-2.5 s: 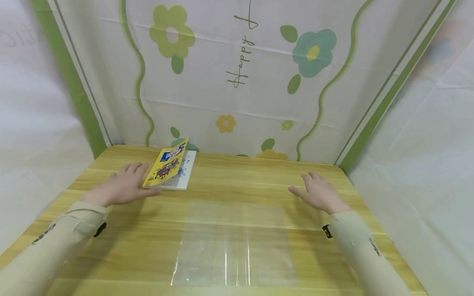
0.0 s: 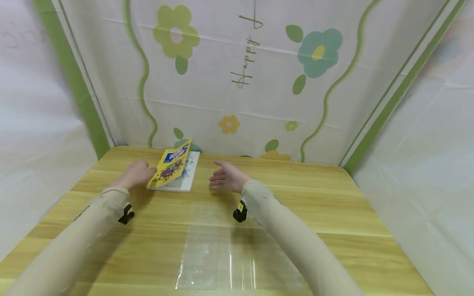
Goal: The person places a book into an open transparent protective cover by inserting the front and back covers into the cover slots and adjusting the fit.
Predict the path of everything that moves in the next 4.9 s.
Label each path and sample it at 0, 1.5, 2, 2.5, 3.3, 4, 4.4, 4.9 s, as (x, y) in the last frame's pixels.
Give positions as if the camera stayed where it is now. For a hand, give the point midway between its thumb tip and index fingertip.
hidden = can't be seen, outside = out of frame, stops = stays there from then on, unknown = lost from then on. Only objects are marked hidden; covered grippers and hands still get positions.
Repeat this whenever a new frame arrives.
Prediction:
yellow paperback book: (175, 170) (175, 170) (177, 170) (179, 169) (180, 171) (184, 172) stops
left hand: (148, 168) (159, 174) unknown
right hand: (213, 168) (199, 170) (199, 170) (198, 171) (193, 174) (191, 182) (193, 183) (194, 179)

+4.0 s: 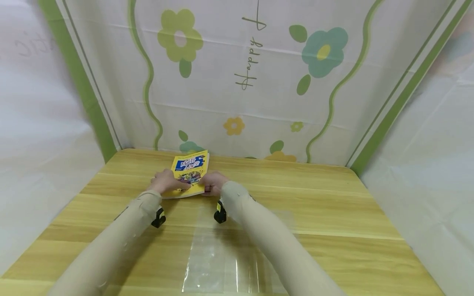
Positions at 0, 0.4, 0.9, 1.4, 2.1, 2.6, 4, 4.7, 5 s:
yellow paperback book: (188, 174) (191, 175) (190, 175) (190, 175) (190, 174) (197, 172) (226, 176) (239, 182) (245, 185)
left hand: (179, 183) (180, 185) (178, 182) (169, 180) (169, 179) (176, 176) (204, 180) (218, 187) (223, 189)
right hand: (196, 184) (198, 185) (198, 181) (199, 181) (202, 181) (210, 181) (240, 190) (255, 197) (261, 201)

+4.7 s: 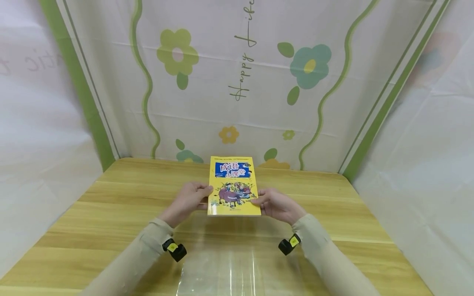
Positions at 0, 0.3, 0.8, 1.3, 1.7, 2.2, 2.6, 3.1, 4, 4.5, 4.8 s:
yellow paperback book: (233, 186) (238, 189) (246, 197) (254, 211) (261, 220) (265, 226) (266, 234) (265, 237) (267, 240) (268, 244) (269, 244)
left hand: (213, 191) (217, 193) (226, 202) (232, 214) (239, 224) (242, 233) (243, 241) (241, 243) (237, 244) (227, 254) (224, 255)
right hand: (248, 200) (253, 204) (263, 208) (270, 213) (276, 221) (279, 223) (280, 229) (282, 236) (283, 237) (284, 241) (285, 242)

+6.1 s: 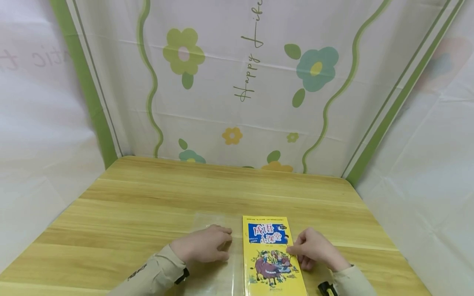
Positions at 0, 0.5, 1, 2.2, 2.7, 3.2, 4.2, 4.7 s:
left hand: (230, 254) (222, 252) stops
right hand: (292, 256) (292, 252) (292, 248) (280, 228) (264, 227) (251, 229) (245, 233) (245, 234)

